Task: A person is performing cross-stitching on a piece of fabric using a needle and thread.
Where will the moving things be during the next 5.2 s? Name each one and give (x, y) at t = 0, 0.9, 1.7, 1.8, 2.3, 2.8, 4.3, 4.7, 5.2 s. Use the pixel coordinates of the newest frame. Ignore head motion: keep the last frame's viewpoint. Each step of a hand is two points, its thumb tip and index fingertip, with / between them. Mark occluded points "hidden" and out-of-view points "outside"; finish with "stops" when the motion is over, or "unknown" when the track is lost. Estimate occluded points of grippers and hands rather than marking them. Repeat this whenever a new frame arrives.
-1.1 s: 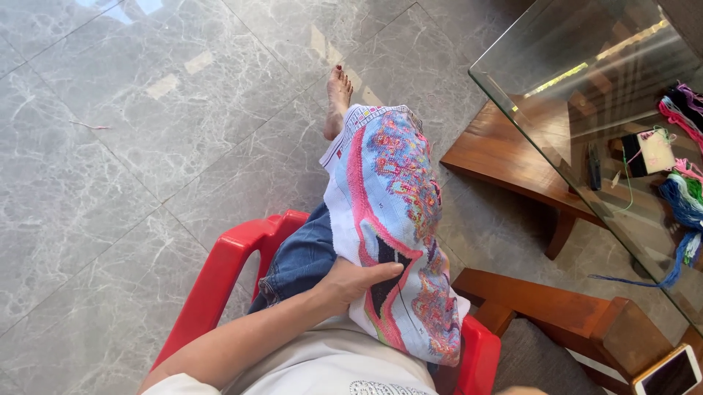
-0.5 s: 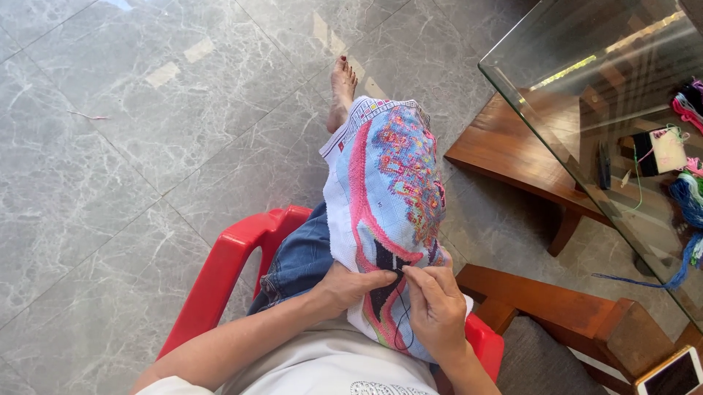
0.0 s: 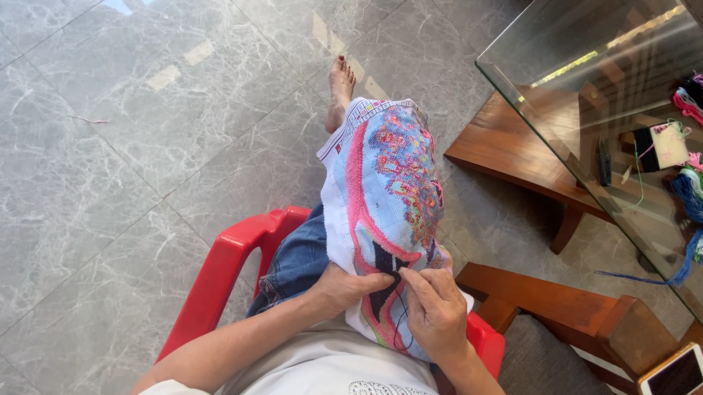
left hand: (395, 277)/(394, 244) (398, 271)/(402, 273) (396, 274)/(406, 273) (396, 276)/(407, 275) (397, 288)/(398, 249) (395, 284)/(392, 245) (386, 275)/(385, 242) (387, 276)/(384, 237) (385, 269)/(380, 233)
right hand: (411, 279)/(405, 267) (414, 282)/(410, 274) (408, 282)/(407, 275) (406, 281)/(406, 276) (408, 280)/(410, 287) (397, 270)/(397, 265) (407, 268)/(398, 259) (415, 268)/(398, 261) (407, 267)/(399, 259)

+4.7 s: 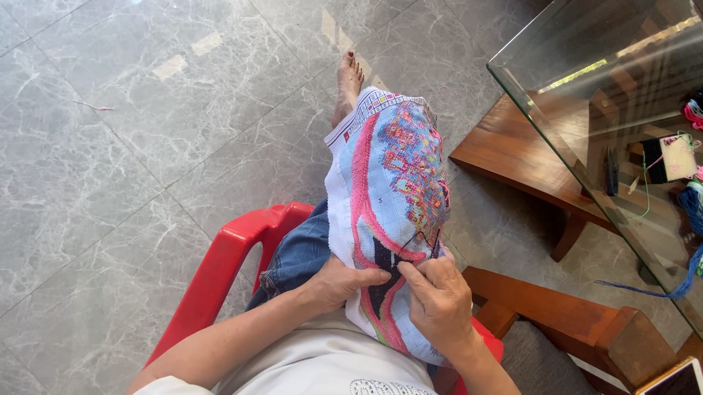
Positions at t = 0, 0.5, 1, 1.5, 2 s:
left hand: (391, 277)/(389, 238) (390, 270)/(385, 233) (394, 268)/(390, 235) (392, 266)/(398, 253) (389, 261)/(391, 235)
right hand: (419, 271)/(403, 263) (411, 269)/(404, 261) (419, 269)/(403, 266) (410, 265)/(403, 265) (401, 263)/(399, 269)

